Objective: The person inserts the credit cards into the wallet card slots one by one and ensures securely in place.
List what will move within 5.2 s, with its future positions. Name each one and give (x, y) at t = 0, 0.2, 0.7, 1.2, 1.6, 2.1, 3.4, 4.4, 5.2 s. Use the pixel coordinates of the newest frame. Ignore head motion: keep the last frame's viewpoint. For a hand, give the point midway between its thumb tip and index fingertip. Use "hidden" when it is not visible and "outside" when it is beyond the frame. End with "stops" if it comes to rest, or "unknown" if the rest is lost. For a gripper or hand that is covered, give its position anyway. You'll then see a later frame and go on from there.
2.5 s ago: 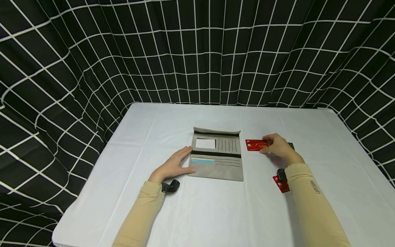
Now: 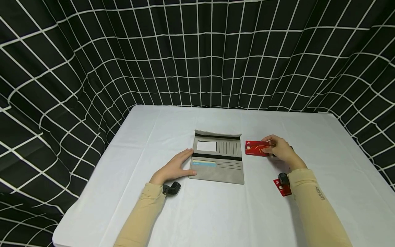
red VIP card: (258, 148) (257, 147) (249, 139) (226, 142) (217, 142) (209, 146) (206, 153) stops
right hand: (266, 145) (266, 143) (260, 136) (237, 139) (226, 139) (218, 144) (216, 151) stops

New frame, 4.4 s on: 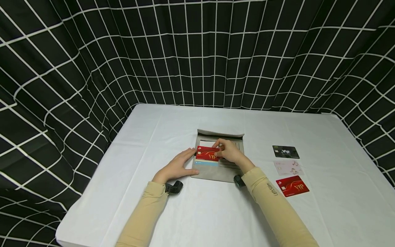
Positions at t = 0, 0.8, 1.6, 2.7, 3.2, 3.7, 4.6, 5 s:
right hand: (217, 151) (217, 152) (217, 153) (214, 155) (217, 156) (217, 157) (216, 162) (216, 162)

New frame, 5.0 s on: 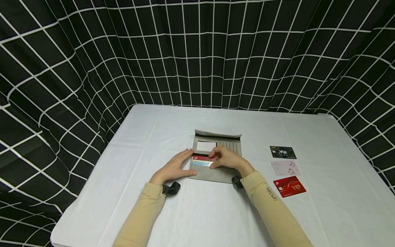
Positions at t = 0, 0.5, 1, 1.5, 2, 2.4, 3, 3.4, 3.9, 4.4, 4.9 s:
right hand: (213, 163) (213, 165) (213, 163) (212, 164) (211, 164) (213, 166) (222, 168) (237, 172) (268, 175) (292, 176) (298, 175)

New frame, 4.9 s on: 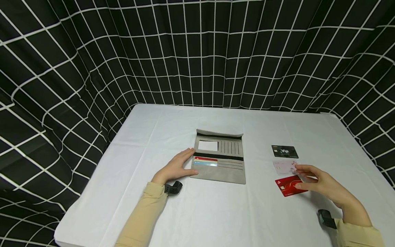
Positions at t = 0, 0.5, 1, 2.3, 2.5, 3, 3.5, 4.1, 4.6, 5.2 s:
right hand: (300, 174) (301, 179) (301, 181) (301, 183) (301, 183) stops

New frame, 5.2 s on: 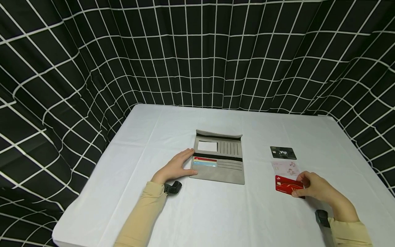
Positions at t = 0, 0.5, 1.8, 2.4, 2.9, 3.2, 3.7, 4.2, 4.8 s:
red VIP card: (290, 186) (291, 186) (278, 177) (263, 158) (246, 152) (237, 154) (232, 157) stops
right hand: (299, 187) (299, 185) (289, 174) (275, 157) (256, 152) (247, 153) (242, 158) stops

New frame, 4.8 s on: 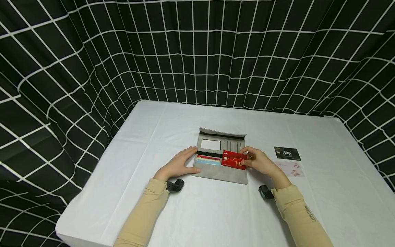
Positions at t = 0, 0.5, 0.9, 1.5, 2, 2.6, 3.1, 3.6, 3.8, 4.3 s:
right hand: (244, 158) (243, 158) (242, 159) (243, 159) (243, 160) (243, 162) (239, 166) (240, 169) stops

